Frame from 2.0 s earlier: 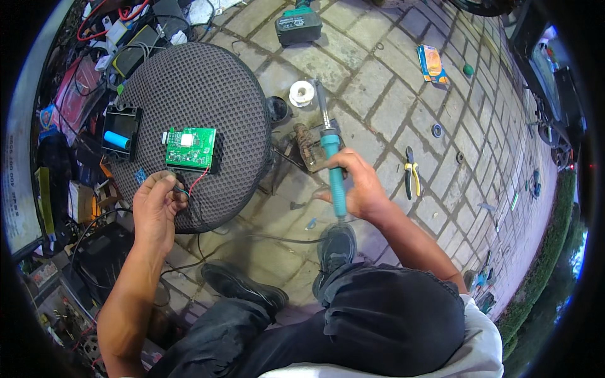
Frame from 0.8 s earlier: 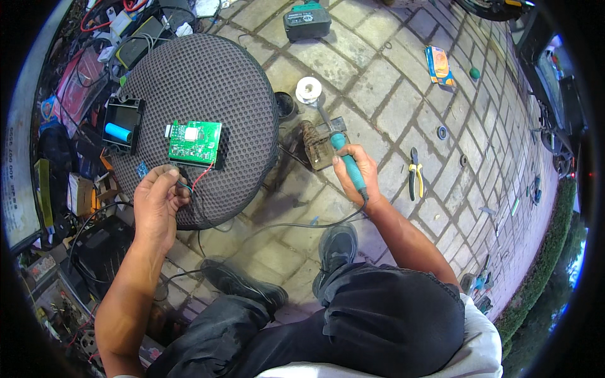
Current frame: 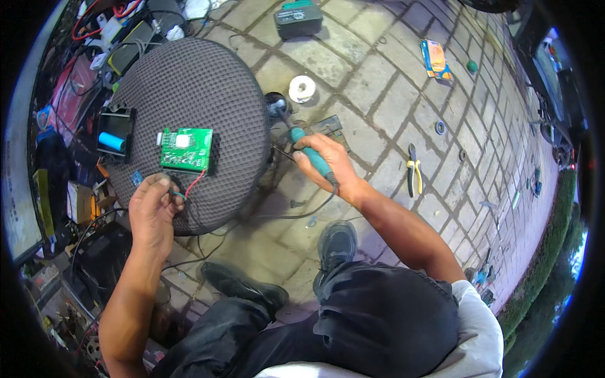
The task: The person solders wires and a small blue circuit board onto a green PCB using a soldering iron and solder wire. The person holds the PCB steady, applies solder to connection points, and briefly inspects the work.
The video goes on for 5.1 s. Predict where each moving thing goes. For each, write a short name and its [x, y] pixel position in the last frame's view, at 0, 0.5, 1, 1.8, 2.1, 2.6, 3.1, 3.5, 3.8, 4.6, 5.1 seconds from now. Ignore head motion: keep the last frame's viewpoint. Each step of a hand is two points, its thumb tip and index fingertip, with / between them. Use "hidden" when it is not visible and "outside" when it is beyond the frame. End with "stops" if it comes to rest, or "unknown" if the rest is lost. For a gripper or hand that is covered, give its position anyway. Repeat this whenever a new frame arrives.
teal soldering iron: [299, 137] [382, 174] [254, 155] [237, 135] [231, 137] [211, 139] [269, 111] [363, 122] [378, 168] [379, 125] [320, 125]
green circuit board: [186, 149] [197, 146] [195, 146] [195, 148] [196, 148] [196, 148] [196, 150] [200, 149] [201, 148] [202, 149] [193, 152]
thin black cable with red and green leads: [185, 198] [198, 193] [196, 191] [195, 191] [196, 191] [196, 191] [196, 193] [195, 193] [197, 192] [192, 193] [183, 197]
left hand: [164, 178]/[168, 178] [177, 169]/[181, 172] [176, 168]/[181, 173] [177, 167]/[183, 173] [178, 166]/[183, 173] [179, 166]/[183, 175] [179, 167]/[182, 175] [178, 169]/[178, 175] [178, 168]/[180, 175] [173, 168]/[176, 175] [164, 171]/[165, 177]
right hand: [300, 156]/[302, 147] [404, 229]/[417, 174] [275, 207]/[308, 127] [231, 135]/[280, 105] [222, 136]/[272, 108] [191, 131]/[248, 108] [290, 73]/[304, 87] [403, 109]/[383, 125] [401, 211]/[417, 180] [391, 142]/[393, 133] [328, 141]/[328, 130]

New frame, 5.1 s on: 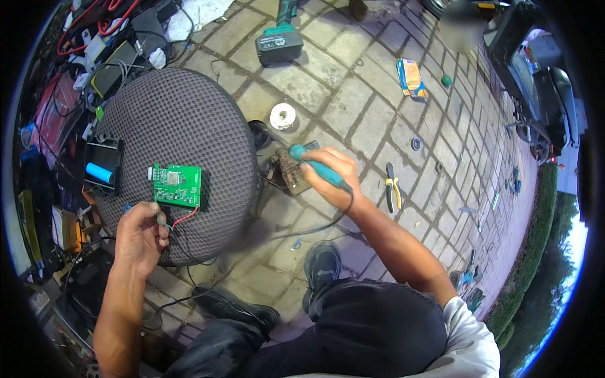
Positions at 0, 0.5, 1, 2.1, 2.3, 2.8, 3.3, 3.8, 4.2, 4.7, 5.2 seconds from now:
teal soldering iron: [299, 153] [286, 151] [328, 164] [325, 161] [331, 163] [252, 173] [159, 156] [156, 154] [160, 151] stops
thin black cable with red and green leads: [172, 230] [170, 230] [170, 231] [173, 231] [172, 231] [187, 226] stops
left hand: [151, 205]/[152, 210] [150, 203]/[149, 208] [150, 204]/[150, 210] [152, 204]/[151, 210] [152, 205]/[153, 212] [166, 201]/[170, 209] stops
right hand: [307, 168]/[307, 157] [293, 169]/[292, 157] [334, 180]/[336, 171] [331, 177]/[332, 168] [340, 180]/[342, 170] [276, 192]/[299, 133] [131, 143]/[168, 111] [121, 137]/[165, 105] [122, 131]/[168, 100] [128, 121]/[174, 93] [128, 126]/[171, 97]

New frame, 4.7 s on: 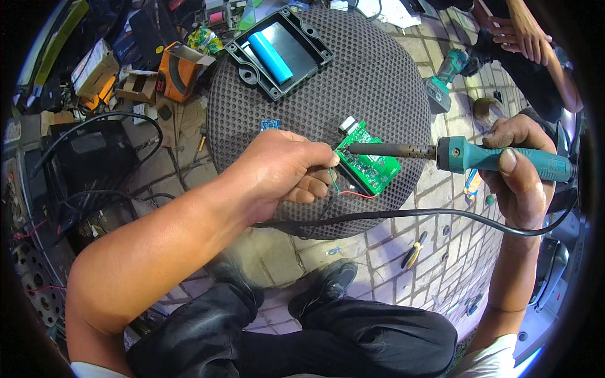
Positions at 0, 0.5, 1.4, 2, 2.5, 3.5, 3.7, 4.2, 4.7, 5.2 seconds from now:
teal soldering iron: [455, 154] [454, 156] [456, 157] [456, 158] [457, 158] [459, 157] [465, 157] [458, 163] [458, 165] [472, 163]
right hand: [506, 154]/[489, 140] [506, 159]/[489, 143] [507, 161]/[489, 144] [508, 163]/[491, 145] [508, 162]/[491, 145] [509, 160]/[492, 142] [516, 165]/[498, 145] [510, 171]/[493, 153] [508, 173]/[492, 154] [523, 177]/[507, 156]

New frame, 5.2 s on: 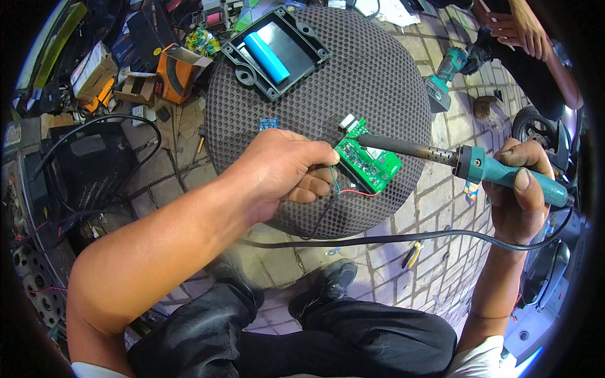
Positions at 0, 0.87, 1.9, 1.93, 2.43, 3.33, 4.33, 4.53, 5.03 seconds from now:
teal soldering iron: [472, 164] [473, 236] [383, 240] [382, 236] [384, 222] [424, 220] stops
green circuit board: [367, 158] [344, 147] [321, 131] [319, 131] [312, 130] [322, 139] [331, 140] stops
thin black cable with red and green leads: [338, 194] [326, 187] [312, 176] [310, 177] [309, 177] [320, 192] [336, 256] [384, 244] [345, 246]
rusty metal soldering iron stand: hidden [392, 199] [392, 199] [392, 199] [392, 199] [409, 217] [419, 224] stops
left hand: [336, 153]/[330, 168] [326, 150]/[321, 159] [313, 142]/[308, 148] [313, 143]/[307, 148] [310, 140]/[303, 147] [325, 185]/[320, 184] [295, 178]/[283, 152] [305, 181]/[299, 140] [296, 187]/[300, 165]
right hand: [523, 178]/[508, 156] [454, 277]/[456, 258] [367, 260]/[369, 256] [367, 257]/[368, 253] [366, 246]/[369, 226] [422, 223]/[424, 221] [377, 289]/[370, 271] [445, 245]/[438, 239] [385, 277]/[379, 267]

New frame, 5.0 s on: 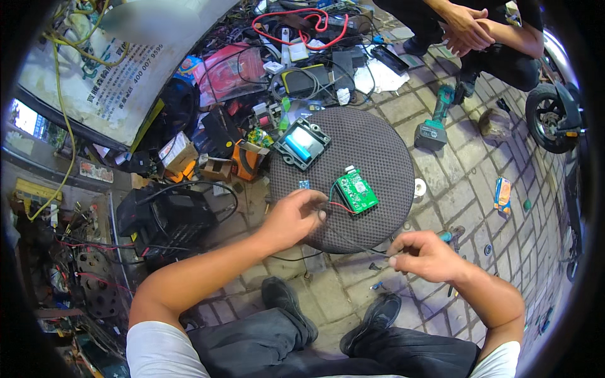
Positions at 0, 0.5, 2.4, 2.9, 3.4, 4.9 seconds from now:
thin black cable with red and green leads: [359, 246] [341, 232] hidden hidden hidden [321, 224]
right hand: [390, 262]/[387, 259] [352, 272]/[347, 255] [344, 199]/[344, 200] [351, 188]/[353, 195] [358, 181]/[360, 186] [368, 261]/[367, 246]

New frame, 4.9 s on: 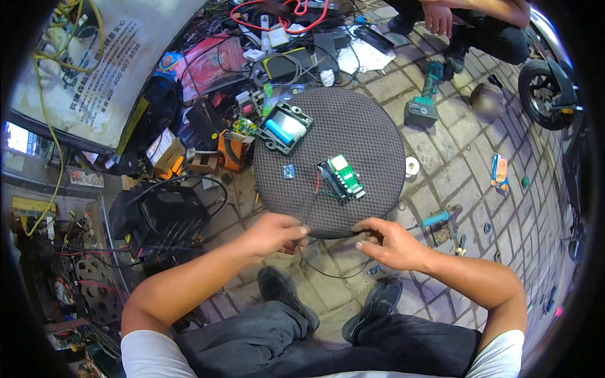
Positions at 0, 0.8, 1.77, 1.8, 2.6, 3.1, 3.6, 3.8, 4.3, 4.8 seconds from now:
thin black cable with red and green leads: [310, 210] [318, 211] [301, 216] [300, 216] [295, 221] [294, 219] [297, 225] [303, 217] [294, 225] [296, 218]
left hand: [306, 229]/[306, 235] [320, 164]/[316, 164] [195, 153]/[192, 153] [195, 154]/[189, 151] [279, 193]/[276, 192] [299, 242]/[295, 247] [299, 244]/[301, 250] [301, 245]/[303, 253] [318, 311]/[326, 290] [294, 312]/[291, 308]
right hand: [362, 245]/[360, 230] [346, 208]/[345, 198] [353, 258]/[347, 243] [352, 259]/[346, 244] [354, 270]/[350, 254] [336, 298]/[331, 287] [343, 338]/[340, 331] [349, 328]/[344, 323] [355, 304]/[352, 302] [386, 297]/[378, 292]

